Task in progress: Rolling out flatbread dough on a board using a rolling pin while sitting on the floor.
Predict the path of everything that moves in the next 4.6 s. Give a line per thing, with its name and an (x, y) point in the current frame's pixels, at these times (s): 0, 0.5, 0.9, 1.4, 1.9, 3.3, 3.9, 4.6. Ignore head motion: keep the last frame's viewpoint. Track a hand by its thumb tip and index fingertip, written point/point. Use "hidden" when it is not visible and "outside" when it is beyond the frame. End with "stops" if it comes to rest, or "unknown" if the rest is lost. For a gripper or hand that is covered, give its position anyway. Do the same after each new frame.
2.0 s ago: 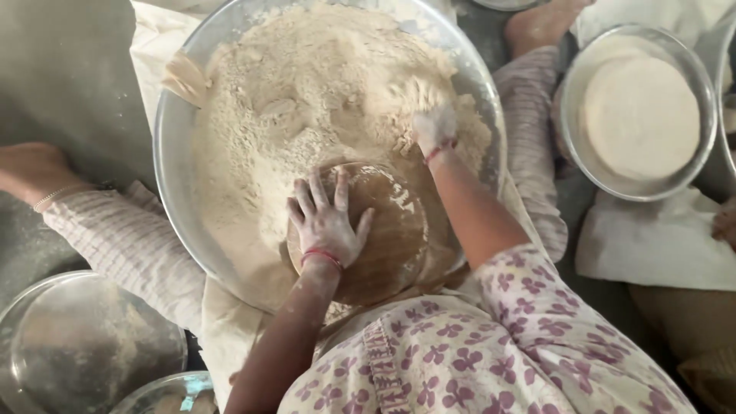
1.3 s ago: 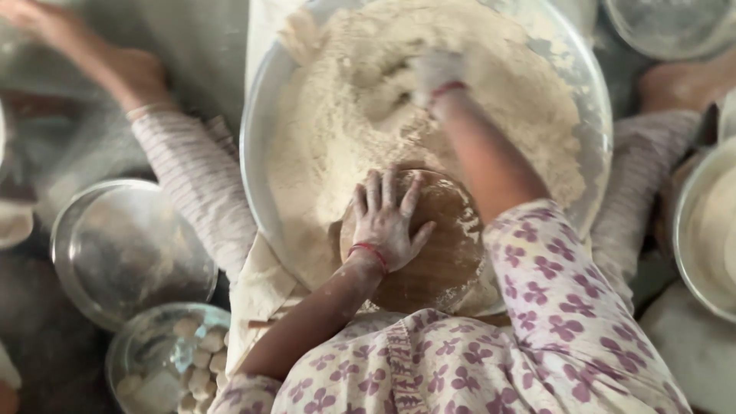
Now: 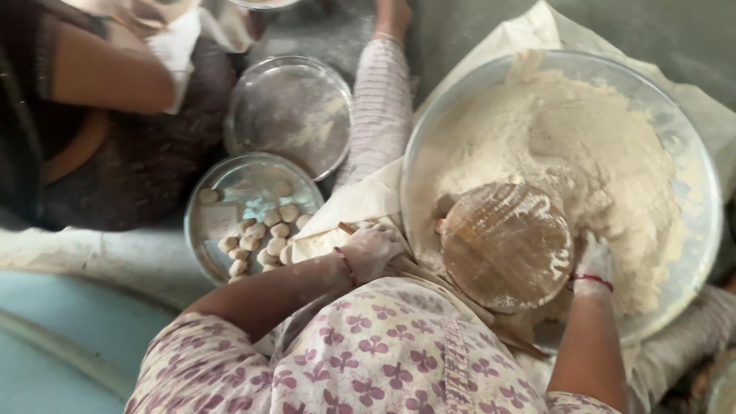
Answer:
wooden rolling pin: (439, 287) (457, 256) (481, 256) (520, 180) (525, 177) (543, 178) (468, 260) (524, 195)
flatbread dough piece: hidden (492, 218) (502, 214) (499, 215) (507, 206) (497, 218) (488, 213) (499, 204)
left hand: (397, 273)/(403, 254) (423, 259)/(418, 241) (437, 255)/(443, 232) (481, 143)/(493, 95) (481, 137)/(497, 93) (518, 134)/(526, 81) (412, 240)/(429, 229) (461, 185)/(479, 145)
right hand: (585, 238)/(584, 230) (507, 213)/(509, 191) (493, 198)/(519, 164) (594, 213)/(595, 223) (591, 219)/(592, 243) (597, 231)/(595, 244) (474, 204)/(502, 171) (561, 239)/(607, 223)

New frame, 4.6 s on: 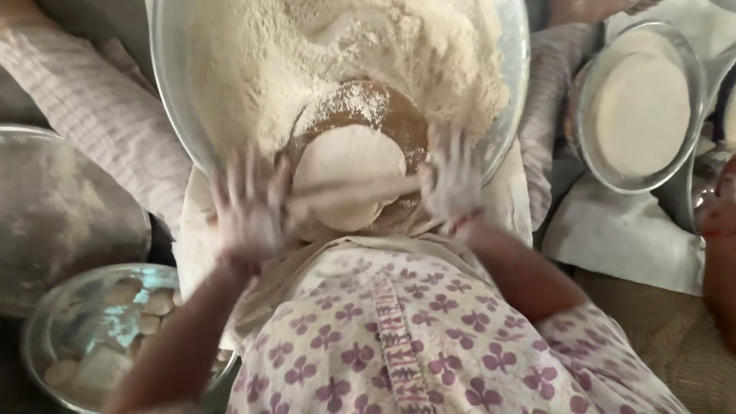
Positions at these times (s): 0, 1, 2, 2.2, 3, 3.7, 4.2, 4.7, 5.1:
wooden rolling pin: (354, 193) (346, 238) (356, 156) (337, 235) (470, 239) stops
flatbread dough piece: (350, 176) (357, 160) (358, 166) (356, 165) (507, 165) outside outside (650, 75) (650, 75)
left hand: (304, 201)/(282, 150) (314, 239)/(310, 213) (276, 105)/(246, 64) (276, 205)/(266, 192) (440, 206)/(452, 163) (354, 167)/(343, 119) (362, 164)/(346, 109) (379, 154)/(352, 101) (398, 163)/(372, 107)
right hand: (417, 157)/(435, 116) (381, 170)/(403, 125) (428, 122)/(451, 87) (403, 193)/(422, 162) (477, 153)/(458, 167) (647, 78)/(693, 73) (663, 85)/(692, 75) (444, 45)/(463, 32) (401, 29)/outside

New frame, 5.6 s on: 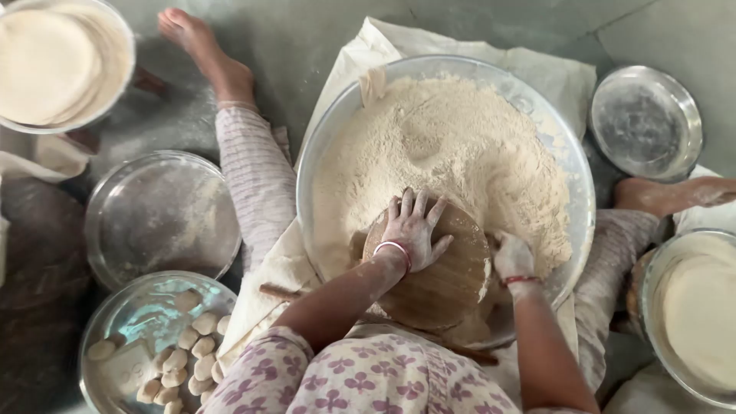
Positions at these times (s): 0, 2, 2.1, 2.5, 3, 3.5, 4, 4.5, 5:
wooden rolling pin: (377, 322) (392, 226) (414, 209) (410, 238) (424, 248) (417, 220) (424, 210) (424, 196) (410, 255)
flatbread dough piece: hidden (417, 201) (419, 200) (421, 210) (431, 224) (421, 207) (424, 211) (421, 201) (422, 210)
left hand: (449, 239)/(442, 194) (386, 220)/(385, 200) (382, 197)/(376, 165) (373, 227)/(372, 185) (381, 228)/(382, 184) (377, 201)/(377, 159) (378, 209)/(382, 157) (387, 178)/(380, 137) (371, 265)/(371, 238)
right hand: (494, 237)/(489, 231) (441, 198)/(448, 168) (465, 188)/(473, 163) (479, 235)/(488, 235) (491, 241)/(499, 248) (489, 219)/(495, 225) (490, 223)/(500, 225) (491, 208)/(496, 211) (460, 237)/(472, 210)

